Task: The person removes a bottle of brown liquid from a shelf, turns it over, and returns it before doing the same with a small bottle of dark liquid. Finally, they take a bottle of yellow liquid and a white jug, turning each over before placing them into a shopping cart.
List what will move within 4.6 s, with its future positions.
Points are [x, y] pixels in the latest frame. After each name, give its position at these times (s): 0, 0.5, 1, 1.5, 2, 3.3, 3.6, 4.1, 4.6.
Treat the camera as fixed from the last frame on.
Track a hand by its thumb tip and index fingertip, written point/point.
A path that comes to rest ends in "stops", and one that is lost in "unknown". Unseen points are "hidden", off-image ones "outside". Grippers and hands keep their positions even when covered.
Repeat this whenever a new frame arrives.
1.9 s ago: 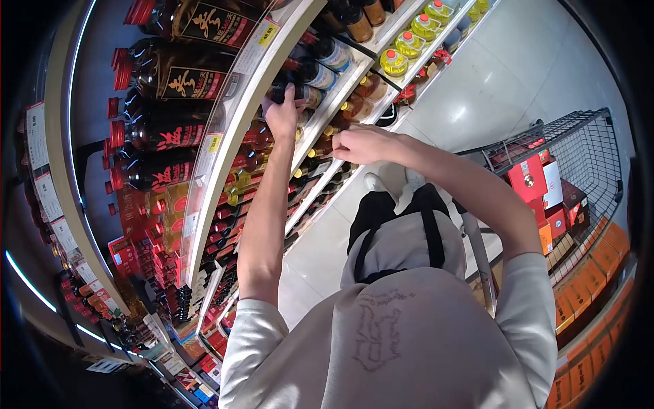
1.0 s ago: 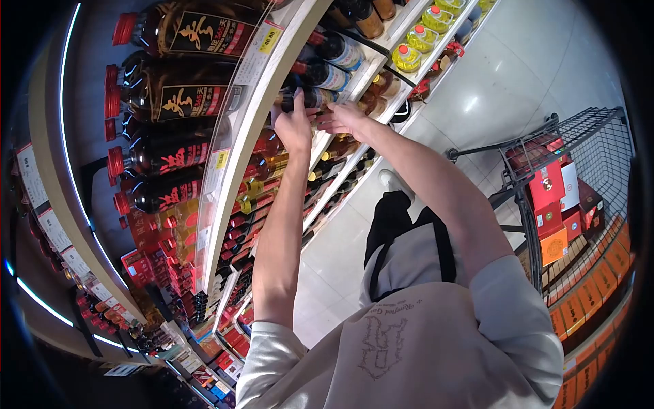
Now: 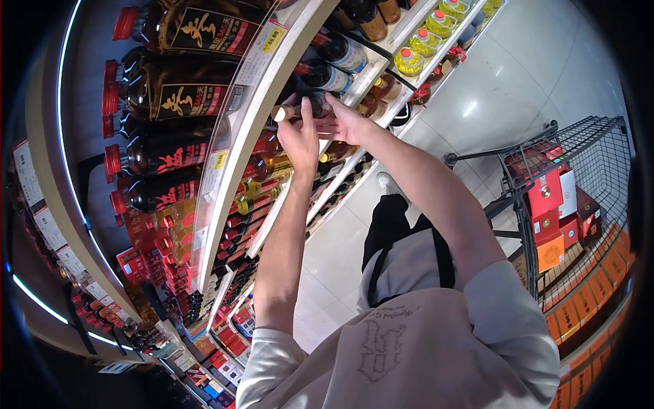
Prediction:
gold-capped bottle of brown liquid with blue label: [310, 106] [312, 107] [309, 106] [310, 120] [298, 178] [309, 205] [312, 206] [318, 207] [326, 213]
left hand: [307, 100]/[297, 98] [307, 104]/[298, 99] [304, 106]/[293, 98] [307, 126]/[295, 116] [276, 205]/[259, 180] [233, 161]/[271, 160] [236, 159]/[277, 155] [255, 163]/[274, 173] [268, 162]/[277, 184]
right hand: [330, 94]/[317, 114] [330, 95]/[319, 112] [325, 95]/[315, 115] [336, 95]/[323, 115] [320, 127]/[312, 144] [374, 197]/[333, 231] [373, 200]/[334, 235] [373, 203]/[331, 245] [382, 207]/[335, 253]

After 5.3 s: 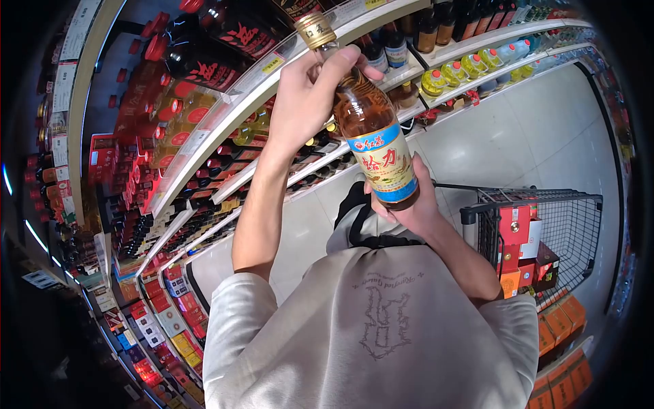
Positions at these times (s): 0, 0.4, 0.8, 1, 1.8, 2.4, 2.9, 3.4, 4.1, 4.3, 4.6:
gold-capped bottle of brown liquid with blue label: [368, 125] [362, 129] [361, 129] [359, 131] [366, 130] [360, 132] [363, 131] [356, 134] [341, 152] [341, 153] [336, 156]
left hand: [349, 48]/[363, 64] [354, 55]/[344, 84] [336, 58]/[352, 73] [332, 55]/[345, 70] [357, 66]/[356, 75] [344, 62]/[352, 78] [345, 60]/[354, 78] [314, 52]/[327, 65] [296, 27]/[330, 47] [294, 26]/[329, 50] [277, 37]/[320, 58]
right hand: [422, 149]/[367, 165] [407, 165]/[382, 154] [415, 161]/[389, 145] [426, 154]/[389, 143] [411, 155]/[369, 167] [415, 169]/[392, 161] [418, 165]/[389, 161] [418, 180]/[392, 159] [428, 204]/[383, 190] [429, 210]/[383, 195] [429, 214]/[386, 194]

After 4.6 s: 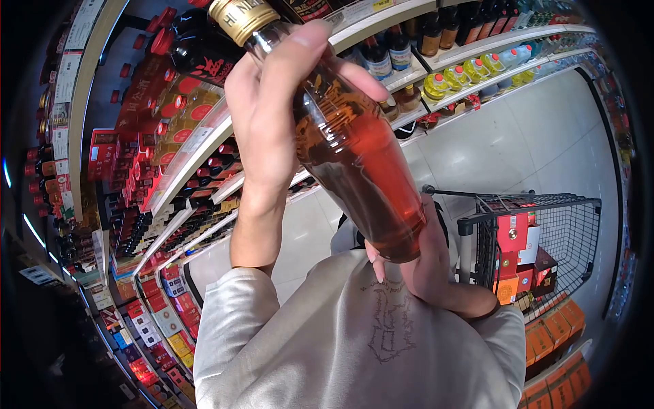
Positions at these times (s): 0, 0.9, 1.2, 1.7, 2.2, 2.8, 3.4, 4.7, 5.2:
gold-capped bottle of brown liquid with blue label: [345, 153] [352, 154] [361, 151] [352, 145] [344, 167] [328, 133] [341, 140] [354, 86] [363, 79]
left hand: [294, 30]/[333, 55] [275, 68]/[304, 68] [287, 59]/[325, 76] [304, 86]/[320, 95] [337, 158]/[325, 128] [273, 110]/[293, 118] [318, 127]/[313, 109] [361, 89]/[347, 77] [369, 85]/[355, 71]
right hand: [436, 214]/[392, 194] [417, 246]/[434, 171] [391, 238]/[447, 176] [429, 176]/[419, 138] [390, 158]/[372, 180] [405, 128]/[390, 129] [399, 124]/[370, 137] [381, 92]/[367, 97] [377, 100]/[366, 93]

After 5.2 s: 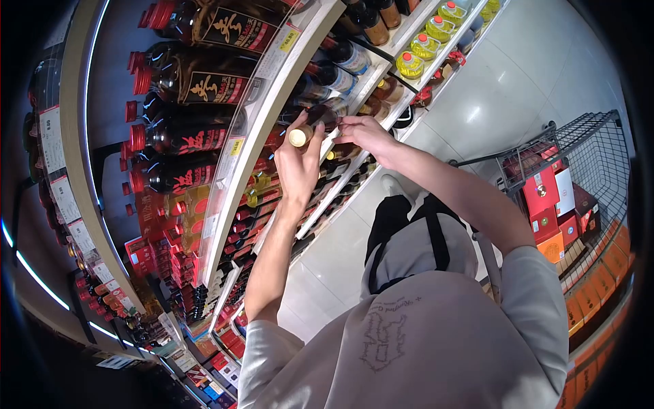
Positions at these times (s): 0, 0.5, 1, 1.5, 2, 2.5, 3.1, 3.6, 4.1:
gold-capped bottle of brown liquid with blue label: [318, 120] [316, 113] [317, 108] [317, 104] [318, 103] [317, 101] [319, 99] [321, 101] [313, 116]
left hand: [321, 129]/[305, 118] [319, 123]/[305, 112] [321, 120]/[304, 109] [314, 106]/[301, 100] [310, 98]/[302, 93] [305, 90]/[300, 90] [302, 85]/[297, 88] [298, 88]/[291, 88] [320, 114]/[283, 110]
right hand: [342, 130]/[331, 126] [337, 133]/[333, 114] [336, 131]/[323, 118] [331, 122]/[321, 112] [332, 119]/[323, 108] [328, 112]/[323, 107] [325, 111]/[320, 110] [326, 107]/[320, 108] [335, 122]/[328, 124]

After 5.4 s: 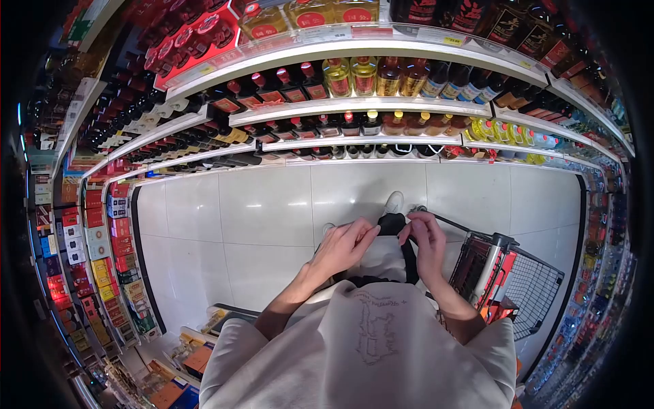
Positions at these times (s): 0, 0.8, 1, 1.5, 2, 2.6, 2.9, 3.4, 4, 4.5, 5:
left hand: [374, 232]/[368, 232] [278, 268]/[279, 267] [277, 256]/[278, 254] [304, 204]/[304, 194] [294, 151]/[298, 144] [296, 115]/[303, 114] [301, 120]/[309, 119] [300, 125]/[308, 127] [304, 132]/[312, 134] [289, 101]/[310, 103] [288, 95]/[311, 89]
right hand: [416, 221]/[409, 217] [295, 275]/[289, 271] [306, 256]/[300, 253] [346, 200]/[339, 196] [321, 142]/[323, 131] [295, 78]/[309, 79] [298, 78]/[311, 82] [297, 76]/[315, 81] [298, 77]/[321, 85] [294, 77]/[317, 80] [285, 87]/[304, 86]

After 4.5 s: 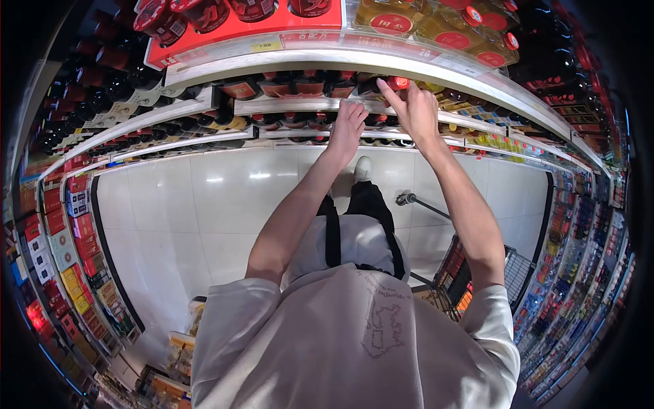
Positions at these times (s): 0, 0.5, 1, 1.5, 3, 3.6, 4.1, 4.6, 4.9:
red-capped flat dark bottle with orange label: [377, 86] [380, 107] [403, 161] [419, 177] [414, 191] [410, 195] [413, 174] [405, 171] [412, 178]
left hand: [341, 102]/[357, 104] [344, 95]/[375, 95] [374, 156]/[396, 157] [380, 179]/[416, 191] [365, 184]/[418, 194] [371, 177]/[407, 193] [391, 223]/[393, 177] [347, 176]/[423, 222] [350, 188]/[434, 224]
right hand: [382, 87]/[400, 94] [389, 108]/[400, 107] [413, 137]/[420, 128] [447, 119]/[434, 135] [448, 138]/[431, 153] [446, 160]/[435, 176] [446, 116]/[415, 124] [444, 106]/[402, 110] [447, 104]/[419, 116]

